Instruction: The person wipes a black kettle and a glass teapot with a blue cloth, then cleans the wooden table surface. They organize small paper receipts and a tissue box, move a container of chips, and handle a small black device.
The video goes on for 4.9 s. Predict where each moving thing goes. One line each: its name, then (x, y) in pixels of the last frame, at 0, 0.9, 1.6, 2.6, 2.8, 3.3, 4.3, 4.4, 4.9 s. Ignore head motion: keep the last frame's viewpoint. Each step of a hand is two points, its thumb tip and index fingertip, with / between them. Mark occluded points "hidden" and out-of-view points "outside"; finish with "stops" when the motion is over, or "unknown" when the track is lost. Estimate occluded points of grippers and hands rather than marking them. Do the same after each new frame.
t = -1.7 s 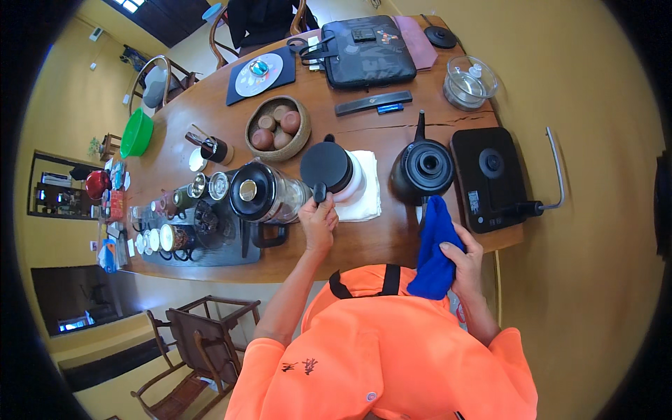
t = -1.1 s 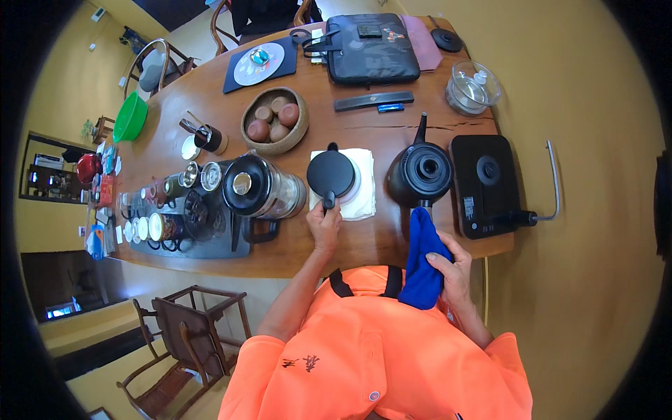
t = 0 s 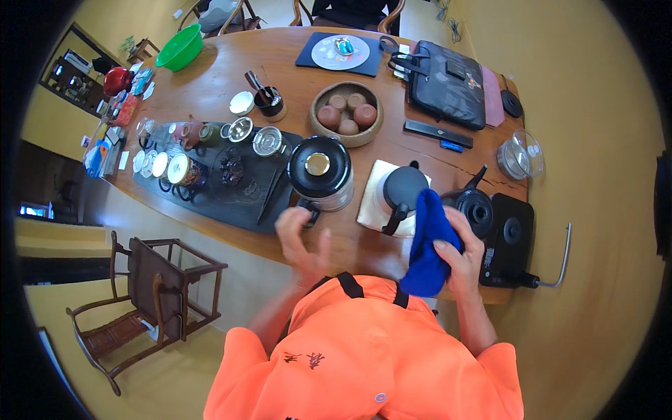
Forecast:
blue cloth: (428, 244) (359, 177) (344, 159) (334, 216) (334, 214) (350, 157) (326, 200) (323, 206) (382, 180)
glass kettle with black lid: (321, 175) (326, 169) (329, 171) (320, 169) (315, 161) (315, 193) (323, 139) (316, 133) (316, 177)
left hand: (329, 228)/(309, 211) (330, 207)/(294, 179) (332, 205)/(296, 179) (318, 203)/(290, 175) (306, 201)/(286, 170) (271, 220)/(271, 176) (295, 178)/(259, 135) (287, 182)/(255, 135) (245, 207)/(239, 142)
right hand: (435, 245)/(438, 217) (324, 205)/(329, 192) (356, 181)/(346, 171) (349, 209)/(359, 186) (341, 214)/(354, 191) (316, 131)/(308, 139) (313, 233)/(317, 209) (320, 229)/(326, 206) (334, 135)/(321, 143)

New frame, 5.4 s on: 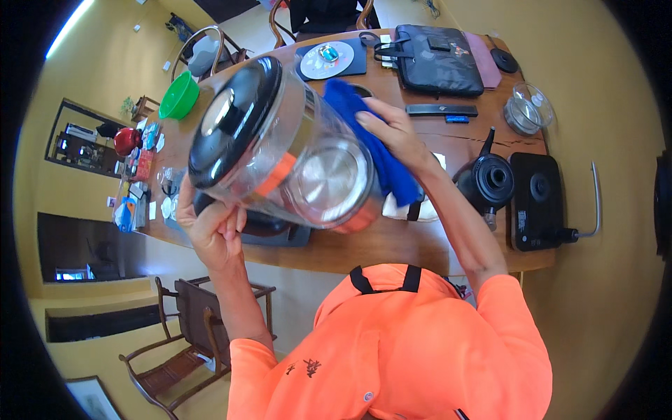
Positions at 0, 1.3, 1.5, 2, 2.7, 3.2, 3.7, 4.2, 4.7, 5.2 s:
blue cloth: (376, 147) (356, 233) (359, 240) (425, 257) (442, 254) (437, 253) (307, 258) (223, 248) (188, 239) (180, 235)
glass kettle with black lid: (286, 151) (285, 144) (310, 157) (337, 170) (338, 172) (345, 177) stops
left hand: (226, 200)/(204, 156) (263, 189)/(237, 153) (296, 194)/(271, 162) (330, 198)/(306, 174) (338, 200)/(306, 184) (344, 266)/(338, 256) (302, 281)/(305, 276) (237, 281)/(236, 276) (201, 263)/(202, 260) (185, 258)/(187, 255)
right hand: (357, 121)/(348, 119) (350, 247)/(342, 234) (357, 251)/(346, 238) (424, 276)/(413, 260) (443, 270)/(436, 252) (437, 268)/(428, 253) (311, 270)/(293, 257) (226, 257)/(212, 244) (190, 249)/(180, 238) (181, 243)/(173, 235)

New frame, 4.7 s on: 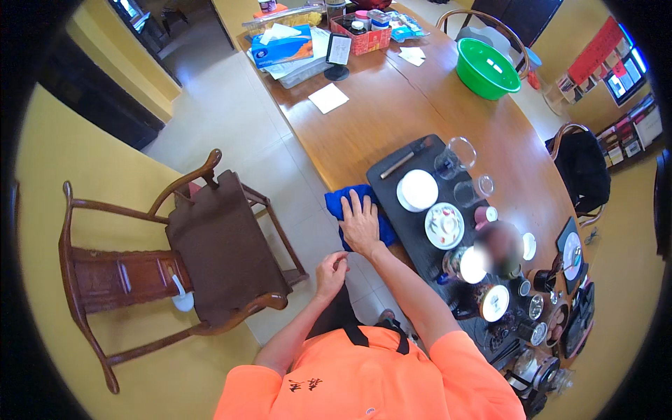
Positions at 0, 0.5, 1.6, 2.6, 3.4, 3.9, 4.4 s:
blue cloth: (355, 213) (336, 175) (382, 116) (379, 109) (338, 103) (388, 79) (477, 172)
white paper tissue: (328, 98) (328, 98) (326, 100) (317, 100) (306, 111) (325, 121) (322, 122)
left hand: (343, 260)/(345, 255) (317, 219)/(321, 216) (320, 102)/(317, 100) (314, 102)/(321, 102) (307, 115)/(311, 112) (325, 124)/(332, 119) (320, 127)/(329, 121)
right hand: (341, 222)/(345, 198) (325, 188)/(325, 166) (378, 138)/(386, 120) (373, 129)/(380, 112) (327, 117)/(331, 107) (380, 95)/(384, 84) (484, 175)/(493, 188)

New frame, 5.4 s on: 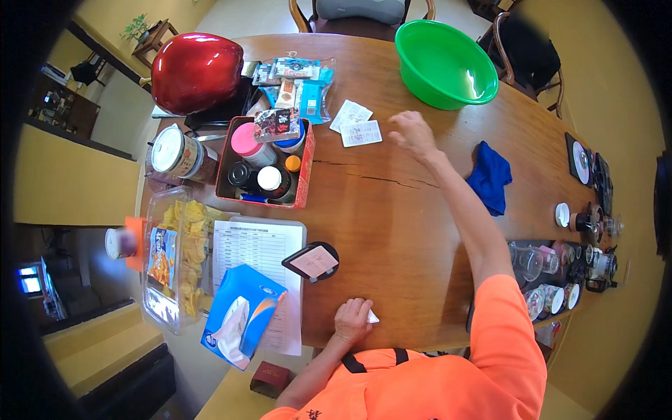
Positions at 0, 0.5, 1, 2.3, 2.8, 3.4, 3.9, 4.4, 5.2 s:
blue cloth: (489, 177) (489, 177) (489, 177) (489, 177) (489, 177) (374, 175) (413, 133) (428, 174) (441, 204)
white paper tissue: (373, 317) (374, 320) (374, 320) (374, 317) (373, 316) (373, 317) (373, 319) (371, 313) (325, 285)
small white paper receipts: (356, 125) (353, 128) (360, 138) (380, 238) (376, 255) stops
left hand: (370, 314)/(370, 302) (371, 316)/(371, 304) (371, 318)/(371, 305) (369, 313)/(371, 303) (369, 312)/(371, 302) (369, 314)/(370, 303) (368, 316)/(370, 305) (366, 310)/(369, 300) (330, 277)/(311, 269)
right hand: (392, 134)/(392, 122) (363, 136)/(339, 117) (357, 134)/(350, 113) (380, 231)/(379, 222) (382, 230)/(384, 207) (368, 199)/(357, 185) (402, 133)/(398, 121) (421, 178)/(416, 163) (359, 240)/(356, 228)

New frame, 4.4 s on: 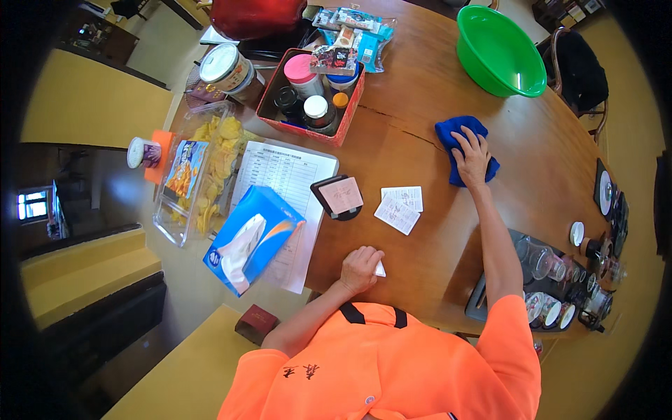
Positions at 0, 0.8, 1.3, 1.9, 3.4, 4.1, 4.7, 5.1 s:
blue cloth: (465, 148) (472, 177) stops
white paper tissue: (379, 270) (341, 231) (344, 217) (345, 216) (346, 239) (382, 263) (381, 283) (377, 277)
left hand: (375, 266)/(381, 256) (349, 224)/(331, 212) (351, 212)/(344, 202) (350, 214)/(343, 201) (353, 234)/(354, 223) (378, 266)/(387, 257) (380, 284)/(386, 280) (377, 276)/(383, 275)
right hand: (456, 152)/(455, 135) (388, 189)/(388, 178) (359, 196)/(359, 194) (356, 196)/(358, 195) (380, 215)/(379, 203) (381, 260)/(383, 245) (398, 223)/(401, 204) (400, 215)/(406, 194)

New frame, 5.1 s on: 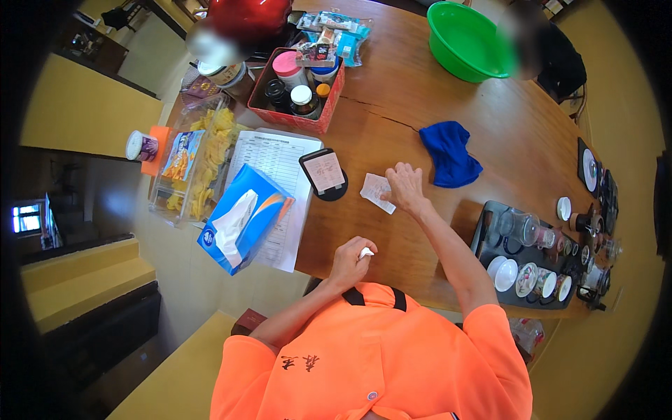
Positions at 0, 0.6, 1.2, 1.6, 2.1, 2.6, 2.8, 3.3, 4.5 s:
blue cloth: (450, 154) (450, 154) (450, 154) (450, 154) (450, 154) (450, 154) (449, 148) (378, 102) (456, 175)
white paper tissue: (366, 253) (364, 249) (346, 225) (348, 226) (344, 226) (347, 246) (343, 258) (352, 244) (367, 239)
small white paper receipts: (377, 192) (385, 187) (381, 222) (379, 229) (377, 223) (373, 228) (367, 235) (386, 221) (402, 209)
left hand: (367, 253)/(372, 251) (366, 249)/(372, 248) (364, 218)/(362, 219) (364, 221)/(360, 231) (359, 217)/(359, 227) (358, 228)/(358, 235) (354, 239)/(353, 246) (367, 239)/(366, 245) (384, 218)/(383, 223)
right hand: (385, 197)/(389, 176) (397, 195)/(398, 188) (378, 222)/(374, 213) (373, 229)/(371, 222) (386, 223)/(382, 221) (416, 183)/(424, 167) (433, 156)/(447, 133) (375, 118)/(370, 98) (407, 202)/(408, 210)

